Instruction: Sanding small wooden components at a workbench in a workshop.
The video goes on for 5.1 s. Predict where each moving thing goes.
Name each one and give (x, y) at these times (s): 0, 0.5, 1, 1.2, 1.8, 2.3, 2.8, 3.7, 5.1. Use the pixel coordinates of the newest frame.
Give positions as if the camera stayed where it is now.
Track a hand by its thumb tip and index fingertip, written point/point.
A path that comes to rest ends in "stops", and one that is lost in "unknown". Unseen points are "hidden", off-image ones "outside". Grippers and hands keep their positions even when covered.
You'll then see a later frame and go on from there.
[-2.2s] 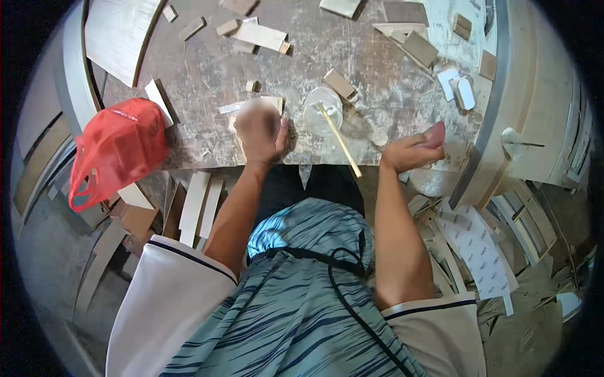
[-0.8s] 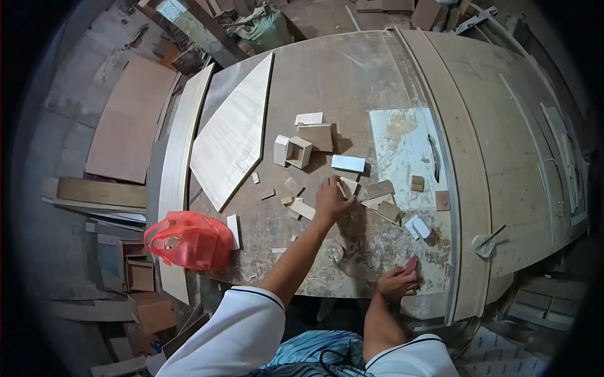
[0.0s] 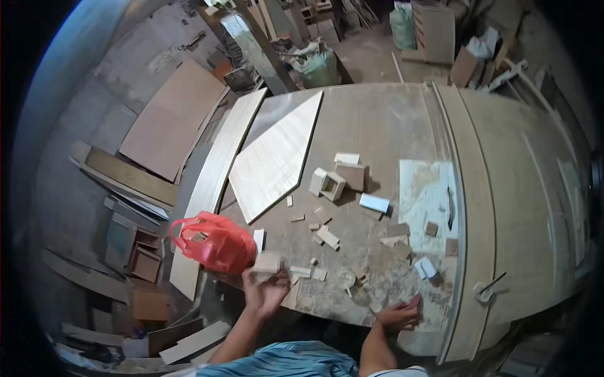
dark red sandpaper piece: (413, 303) (418, 303) (380, 283) (290, 278) (234, 271) (230, 257) (249, 270) (243, 269) (250, 268)
small square wooden block: (267, 265) (249, 308) (296, 272) (299, 277) (248, 275) (245, 268) (260, 277) (251, 276) (256, 275)
left hand: (254, 269)/(280, 266) (233, 310)/(252, 308) (284, 280)/(295, 274) (280, 288)/(297, 274) (232, 279)/(250, 268) (224, 270)/(243, 262) (243, 280)/(258, 277) (231, 278)/(243, 271) (236, 276)/(252, 272)
right hand: (406, 304)/(415, 306) (409, 302)/(418, 305) (373, 291)/(382, 290) (293, 285)/(306, 284) (236, 271)/(245, 269) (228, 261)/(234, 263) (245, 273)/(252, 277) (242, 275)/(248, 275) (246, 274)/(254, 276)

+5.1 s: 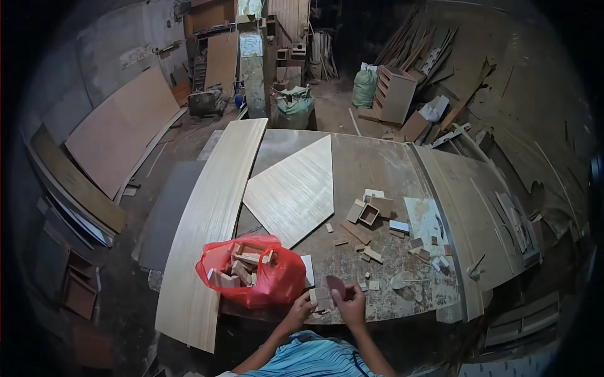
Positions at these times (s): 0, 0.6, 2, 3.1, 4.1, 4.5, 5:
dark red sandpaper piece: (336, 287) (328, 299) (343, 294) (340, 304) (344, 292) (337, 299) (354, 287)
small square wooden block: (319, 299) (311, 300) (328, 310) (332, 317) (325, 298) stops
left hand: (314, 300)/(323, 295) (302, 294)/(315, 295) (321, 314)/(324, 308) (325, 317)/(325, 318) (326, 304)/(326, 296) (331, 309)/(330, 305) (332, 311)/(332, 311)
right hand: (333, 293)/(341, 293) (333, 301)/(340, 299) (342, 300)/(349, 294) (344, 307)/(350, 301) (343, 298)/(348, 295) (343, 301)/(351, 298) (351, 293)/(358, 290)

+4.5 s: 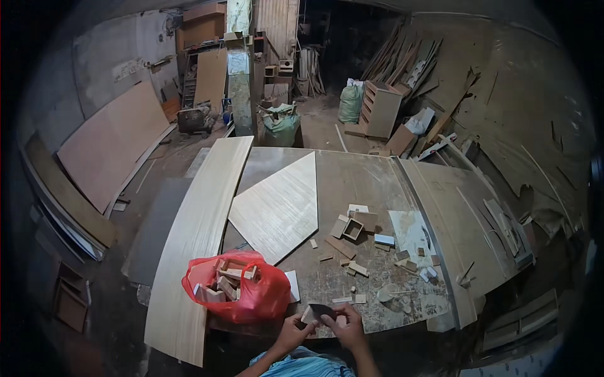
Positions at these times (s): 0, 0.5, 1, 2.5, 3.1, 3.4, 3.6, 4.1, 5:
dark red sandpaper piece: (322, 312) (338, 300) (315, 319) (384, 316) (377, 312) (384, 327) (398, 311) (387, 337) (346, 328)
small square wooden block: (309, 316) (311, 316) (304, 323) (369, 337) (362, 337) (354, 334) (359, 338) (360, 346) (320, 327)
left hand: (316, 322)/(315, 318) (318, 324)/(318, 324) (312, 327)/(310, 322) (370, 346)/(362, 344) (358, 338)/(356, 343) (346, 336)/(355, 335) (349, 339)/(359, 336) (348, 345)/(361, 341) (319, 323)/(333, 321)
right hand: (328, 314)/(336, 311) (336, 306)/(343, 303) (322, 320)/(327, 314) (386, 319)/(385, 312) (381, 316)/(382, 308) (392, 330)/(389, 322) (403, 313)/(402, 312) (392, 340)/(397, 331) (352, 331)/(353, 328)

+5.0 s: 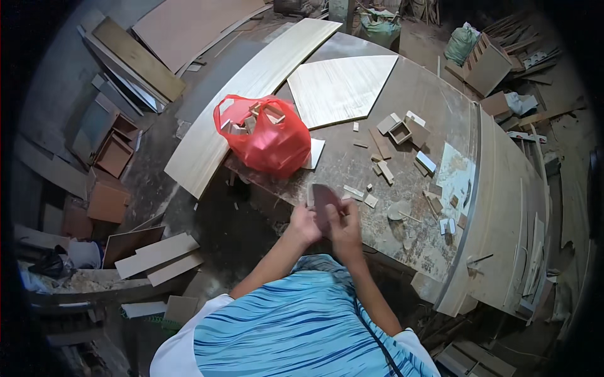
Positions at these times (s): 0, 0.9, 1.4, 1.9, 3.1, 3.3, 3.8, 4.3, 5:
dark red sandpaper piece: (326, 202) (363, 170) (357, 153) (326, 143) (321, 155) (305, 158) (334, 157) (300, 154) (310, 166)
small square wooden block: (311, 197) (309, 178) (305, 180) (292, 166) (286, 161) (289, 160) (292, 164) (288, 166) (305, 168)
left hand: (313, 193)/(326, 197) (295, 175)/(308, 172) (297, 170)/(307, 173) (287, 162)/(294, 167) (277, 156)/(290, 167) (281, 155)/(293, 165) (290, 166)/(295, 162) (284, 164)/(294, 162) (296, 176)/(308, 177)
right hand: (329, 208)/(334, 208) (367, 169)/(367, 173) (359, 154)/(358, 157) (328, 145)/(336, 143) (318, 158)/(326, 158) (305, 163)/(313, 160) (340, 156)/(341, 154) (301, 157)/(306, 153) (312, 173)/(318, 166)

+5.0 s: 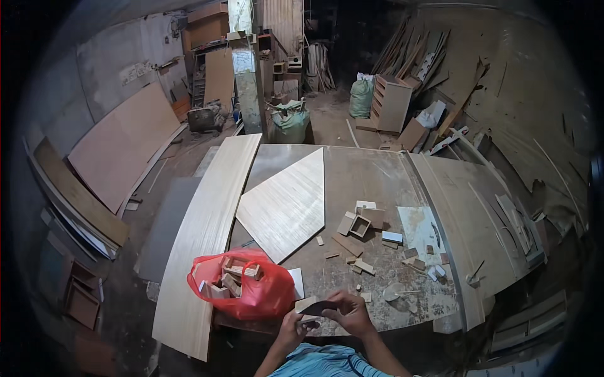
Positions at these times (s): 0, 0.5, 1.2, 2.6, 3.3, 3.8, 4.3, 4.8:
dark red sandpaper piece: (319, 308) (359, 269) (373, 268) (391, 275) (384, 277) (360, 291) (316, 301) (334, 298)
small square wooden block: (306, 305) (337, 299) (356, 297) (377, 306) (372, 310) (352, 318) (311, 326) (305, 319)
left hand: (303, 317)/(312, 311) (333, 298)/(343, 303) (352, 297)/(363, 298) (385, 320)/(375, 308) (385, 322)/(367, 318) (365, 326)/(342, 329) (327, 332)/(312, 325) (302, 320)/(312, 318)
right hand: (323, 313)/(326, 305) (363, 277)/(368, 270) (377, 271)/(380, 268) (394, 282)/(398, 279) (387, 283)/(391, 281) (366, 290)/(367, 291) (322, 302)/(328, 301) (337, 309)/(339, 294)

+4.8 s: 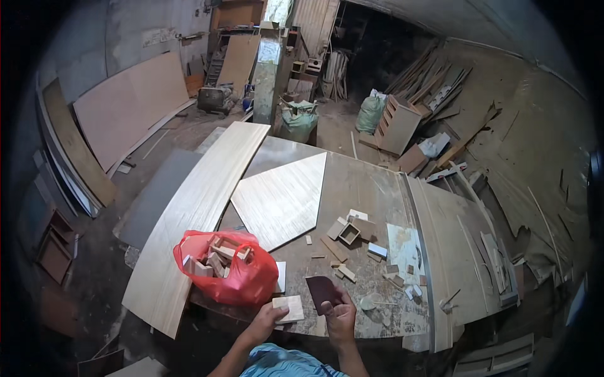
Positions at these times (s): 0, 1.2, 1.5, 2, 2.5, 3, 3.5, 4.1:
dark red sandpaper piece: (322, 292) (298, 301) (297, 313) (287, 283) (295, 287) (296, 304) (305, 290) (305, 292)
small square wooden block: (288, 309) (271, 311) (274, 315) (269, 314) (278, 317) (269, 311) (274, 317) (274, 308)
left hand: (286, 309)/(295, 309) (260, 306)/(285, 312) (264, 310)/(287, 308) (254, 314)/(282, 319) (274, 322)/(285, 312) (274, 319)/(277, 310) (268, 324)/(274, 305) (277, 317)/(269, 315)
right hand: (324, 302)/(326, 290) (297, 308)/(304, 302) (296, 320)/(304, 311) (289, 296)/(296, 289) (294, 297)/(300, 291) (297, 309)/(302, 302) (305, 301)/(313, 295) (305, 301)/(311, 298)

